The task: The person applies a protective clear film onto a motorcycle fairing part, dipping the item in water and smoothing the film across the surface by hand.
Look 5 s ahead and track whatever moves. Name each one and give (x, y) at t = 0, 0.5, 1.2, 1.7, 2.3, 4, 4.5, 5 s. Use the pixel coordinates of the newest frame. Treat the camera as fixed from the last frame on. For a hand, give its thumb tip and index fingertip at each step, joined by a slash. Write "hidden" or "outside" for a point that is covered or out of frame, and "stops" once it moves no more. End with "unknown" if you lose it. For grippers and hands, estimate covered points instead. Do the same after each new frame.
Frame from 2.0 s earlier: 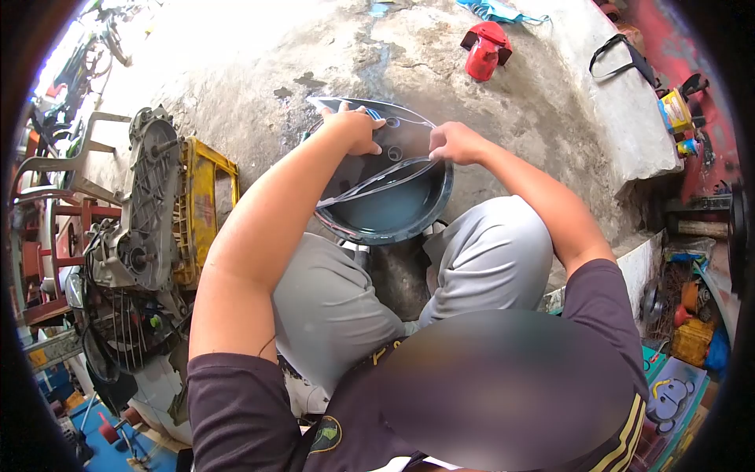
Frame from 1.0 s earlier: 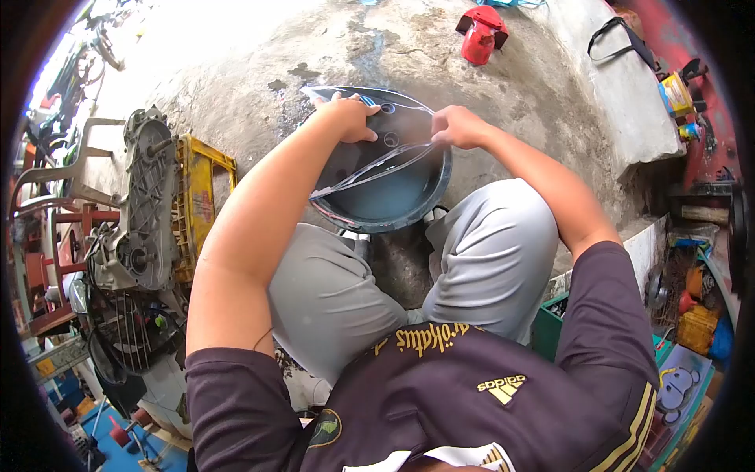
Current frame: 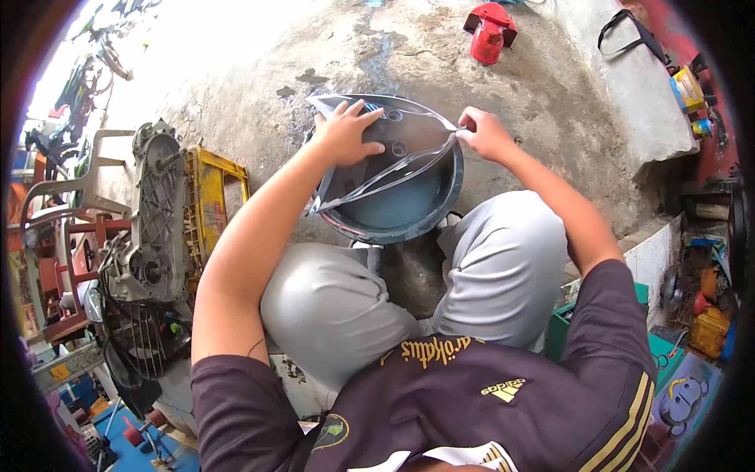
small gray piece of sandpaper: (459, 129) (448, 137) (451, 135) (444, 144) (453, 136) (446, 144) (452, 133) (459, 128)
left hand: (381, 151)/(380, 111) (397, 167)/(391, 112) (396, 167)/(396, 114) stops
right hand: (458, 133)/(462, 128) (450, 141)/(452, 137) (451, 139)/(453, 136) (450, 143)/(452, 142) (457, 140)/(460, 139) (451, 146)/(454, 144) (450, 143)/(453, 142) (455, 138)/(457, 139)

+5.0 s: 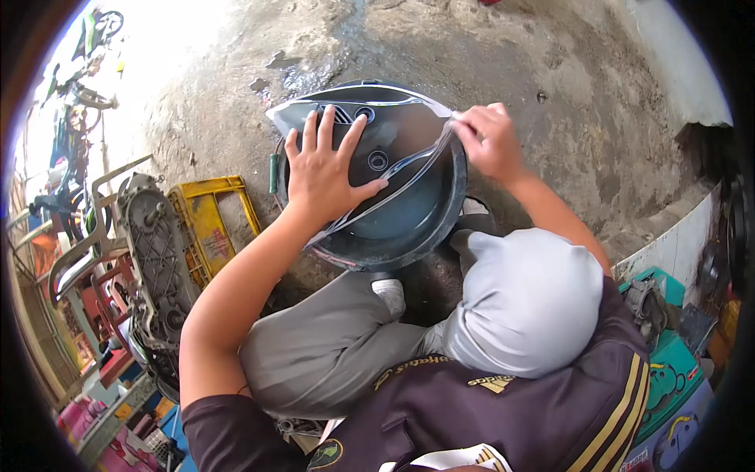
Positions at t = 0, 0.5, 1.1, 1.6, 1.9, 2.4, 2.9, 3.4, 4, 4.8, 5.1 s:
dark motorcycle fairing panel with silver edges: (361, 150) (361, 159) (358, 158) (351, 162) (347, 165) (347, 161) (357, 160) stops
small gray piece of sandpaper: (454, 118) (502, 138) (587, 168) (685, 189) (721, 263) (502, 174) (426, 158) (409, 182) (423, 172) (428, 165) (413, 180)
right hand: (450, 133)/(454, 133) (504, 137)/(503, 138) (589, 169)/(582, 169) (683, 196)/(678, 193) (724, 276)/(719, 270) (503, 180)/(504, 164) (432, 162)/(432, 157) (417, 184)/(418, 180) (421, 181)/(422, 179) (426, 175)/(427, 173) (420, 180)/(424, 176)

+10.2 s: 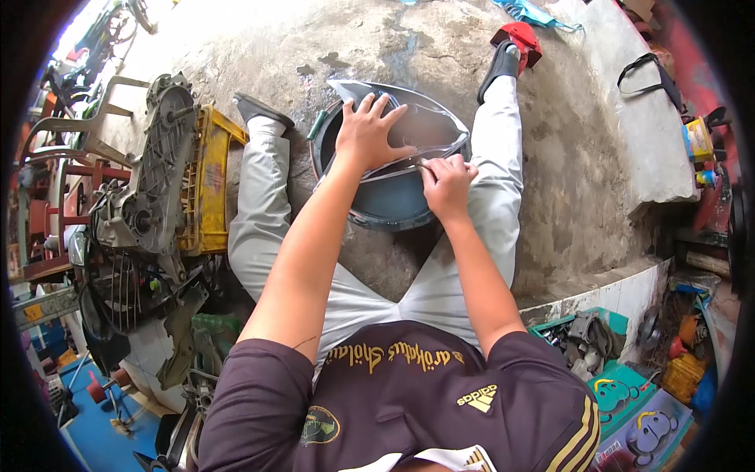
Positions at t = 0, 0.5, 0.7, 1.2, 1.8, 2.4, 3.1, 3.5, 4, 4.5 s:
small gray piece of sandpaper: (421, 164) (426, 162) (441, 156) (446, 154) (446, 153) (450, 152) (431, 162) (437, 155) (425, 163) (427, 164)
right hand: (426, 166)/(428, 164) (432, 164)/(433, 162) (437, 162)/(439, 161) (439, 160)/(441, 159) (440, 159)/(442, 156) (442, 160)/(445, 159) (434, 162)/(437, 162) (439, 159)/(441, 157) (427, 167)/(431, 164) (432, 163)/(434, 162)

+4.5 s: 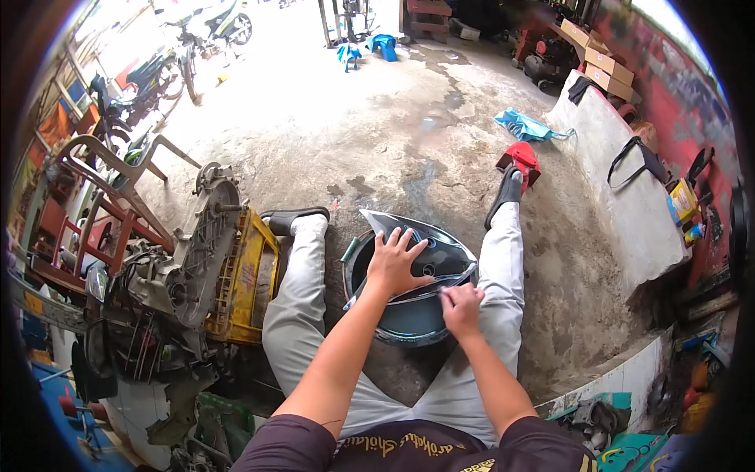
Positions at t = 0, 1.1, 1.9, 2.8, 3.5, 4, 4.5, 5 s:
small gray piece of sandpaper: (442, 290) (458, 282) (450, 282) (461, 281) (447, 288) (445, 289) (449, 287) (455, 283)

